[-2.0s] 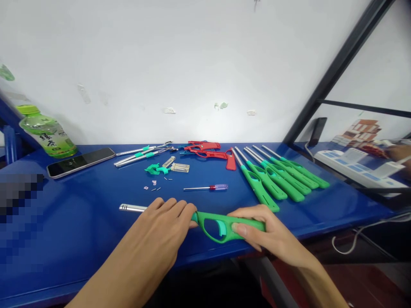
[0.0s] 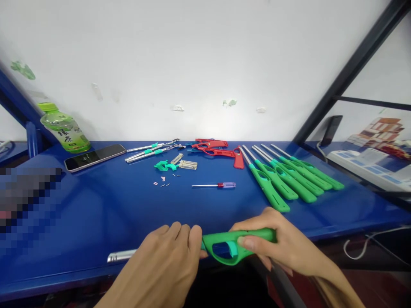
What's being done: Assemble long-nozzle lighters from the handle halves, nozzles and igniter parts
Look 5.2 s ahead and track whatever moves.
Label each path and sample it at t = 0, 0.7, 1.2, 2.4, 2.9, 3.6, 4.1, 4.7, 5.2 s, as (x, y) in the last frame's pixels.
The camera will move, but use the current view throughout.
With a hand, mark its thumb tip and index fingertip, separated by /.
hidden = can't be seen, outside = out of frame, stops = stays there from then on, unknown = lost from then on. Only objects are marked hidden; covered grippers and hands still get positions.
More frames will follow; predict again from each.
green long-nozzle lighter: (207, 244) (206, 254) (208, 255) (185, 221) (189, 225) (197, 234) (184, 228) (170, 222) (170, 222)
left hand: (181, 248)/(193, 246) (194, 253)/(195, 251) (195, 252)/(196, 252) (187, 223)/(186, 217) (187, 226)/(198, 220) (190, 231)/(206, 226) (195, 232)/(204, 211) (161, 177)/(164, 180) (161, 177)/(162, 186)
right hand: (234, 243)/(233, 254) (240, 264)/(228, 255) (235, 254)/(237, 264) (216, 217)/(214, 199) (211, 231)/(207, 218) (208, 239)/(201, 228) (211, 216)/(204, 211) (228, 190)/(221, 188) (231, 188)/(226, 186)

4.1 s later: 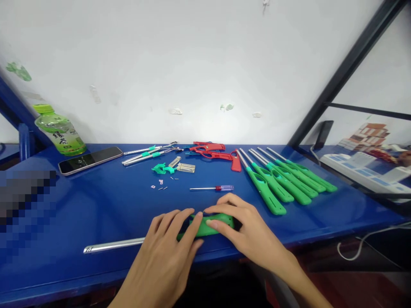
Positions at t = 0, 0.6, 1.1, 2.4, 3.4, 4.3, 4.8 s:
green long-nozzle lighter: (182, 233) (168, 226) (168, 226) (168, 226) (162, 228) stops
small screwdriver with purple and red handle: (216, 188) (218, 189) (219, 189) (244, 167) (237, 186) (234, 187) (240, 194)
tiny silver screw: (161, 189) (161, 186) (161, 184) (210, 199) hidden hidden hidden
left hand: (194, 237)/(203, 215) (159, 181)/(162, 183) (159, 181)/(160, 189) (213, 199)/(214, 202) (218, 214)/(225, 212) (218, 212)/(225, 217) (222, 211)/(228, 211)
right hand: (210, 220)/(203, 214) (226, 194)/(220, 191) (229, 191)/(224, 190) (257, 145)/(259, 126) (222, 189)/(223, 191) (220, 190)/(217, 188) (226, 181)/(238, 189)

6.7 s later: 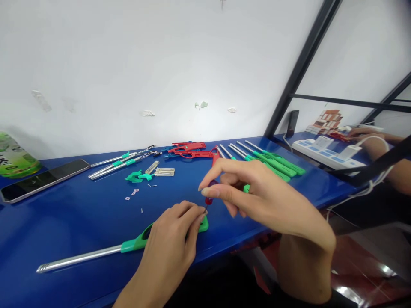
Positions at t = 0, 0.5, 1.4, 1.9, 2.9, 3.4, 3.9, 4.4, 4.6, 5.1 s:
green long-nozzle lighter: (140, 242) (140, 243) (139, 243) (140, 242) (148, 238) (139, 235) (151, 207) (247, 152) (251, 155) (253, 159)
small screwdriver with purple and red handle: (209, 200) (208, 200) (210, 199) (209, 189) (200, 175) (195, 184) stops
left hand: (200, 213)/(208, 215) (200, 215)/(208, 217) (200, 215)/(207, 217) (200, 215)/(207, 218) (170, 232)/(177, 219) (168, 221)/(177, 213) (158, 210)/(181, 191) (153, 201)/(164, 181) (160, 202)/(170, 183) (161, 205)/(172, 195)
right hand: (200, 191)/(205, 198) (196, 187)/(216, 194) (204, 188)/(200, 190) (190, 196)/(198, 191) (206, 178)/(202, 171) (198, 187)/(203, 185) (176, 220)/(185, 212) (255, 157)/(257, 165) (256, 156)/(260, 167) (252, 169)/(255, 167)

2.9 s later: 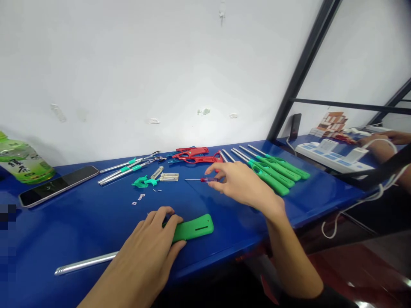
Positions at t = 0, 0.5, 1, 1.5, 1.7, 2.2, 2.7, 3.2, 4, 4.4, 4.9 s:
green long-nozzle lighter: (154, 242) (146, 239) (158, 211) (250, 156) (254, 159) (256, 164) (251, 164) (258, 169) stops
small screwdriver with purple and red handle: (204, 180) (199, 189) stops
red lighter handle half: (202, 160) (202, 160) (202, 160) (202, 160) (202, 160) (202, 160) (202, 160) (198, 160) (173, 172) (170, 183) (166, 221)
metal nozzle with teal collar and wires: (130, 172) (130, 172) (130, 172) (130, 172) (130, 172) (130, 172) (130, 172) (130, 172) (133, 166) (127, 168) (118, 172)
left hand: (175, 237)/(182, 223) (173, 226)/(182, 218) (164, 215)/(186, 196) (160, 206)/(170, 187) (166, 207)/(175, 188) (167, 210)/(177, 200) (154, 203)/(163, 201) (112, 195)/(124, 195) (139, 170)/(135, 162) unknown
right hand: (210, 183)/(206, 176) (203, 192)/(207, 190) (182, 224)/(190, 217) (258, 162)/(260, 170) (259, 161)/(263, 171) (255, 173)/(259, 171) (241, 161)/(240, 162) (200, 165)/(197, 157) (186, 174)/(178, 165) (183, 185)/(174, 176) (181, 228)/(171, 215)

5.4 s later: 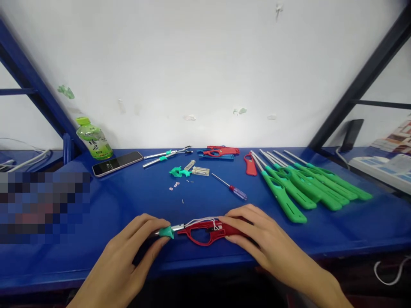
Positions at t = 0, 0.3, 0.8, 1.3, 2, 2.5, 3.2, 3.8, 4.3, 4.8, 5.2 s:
left hand: (168, 239)/(170, 229) (169, 239)/(171, 228) (168, 236)/(173, 231) (165, 235)/(173, 232) (167, 234)/(179, 227) (157, 236)/(181, 226) (150, 241)/(185, 228) (147, 246)/(184, 227) (148, 244)/(187, 222) (146, 245)/(184, 228) (148, 244)/(186, 228)

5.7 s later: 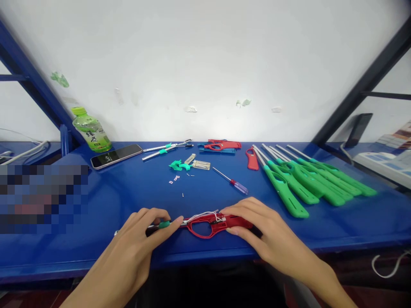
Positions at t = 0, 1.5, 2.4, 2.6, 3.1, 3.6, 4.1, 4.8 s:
metal nozzle with teal collar and wires: (164, 225) (159, 232) (162, 229) (166, 228) (164, 227) (163, 224) (162, 226) (171, 229)
left hand: (143, 238)/(185, 221) (170, 230)/(171, 230) (172, 231)/(178, 223) (175, 230)/(189, 217) (176, 224)/(184, 221) (173, 225)/(184, 220) (176, 230)/(187, 221) (175, 193)/(180, 190)

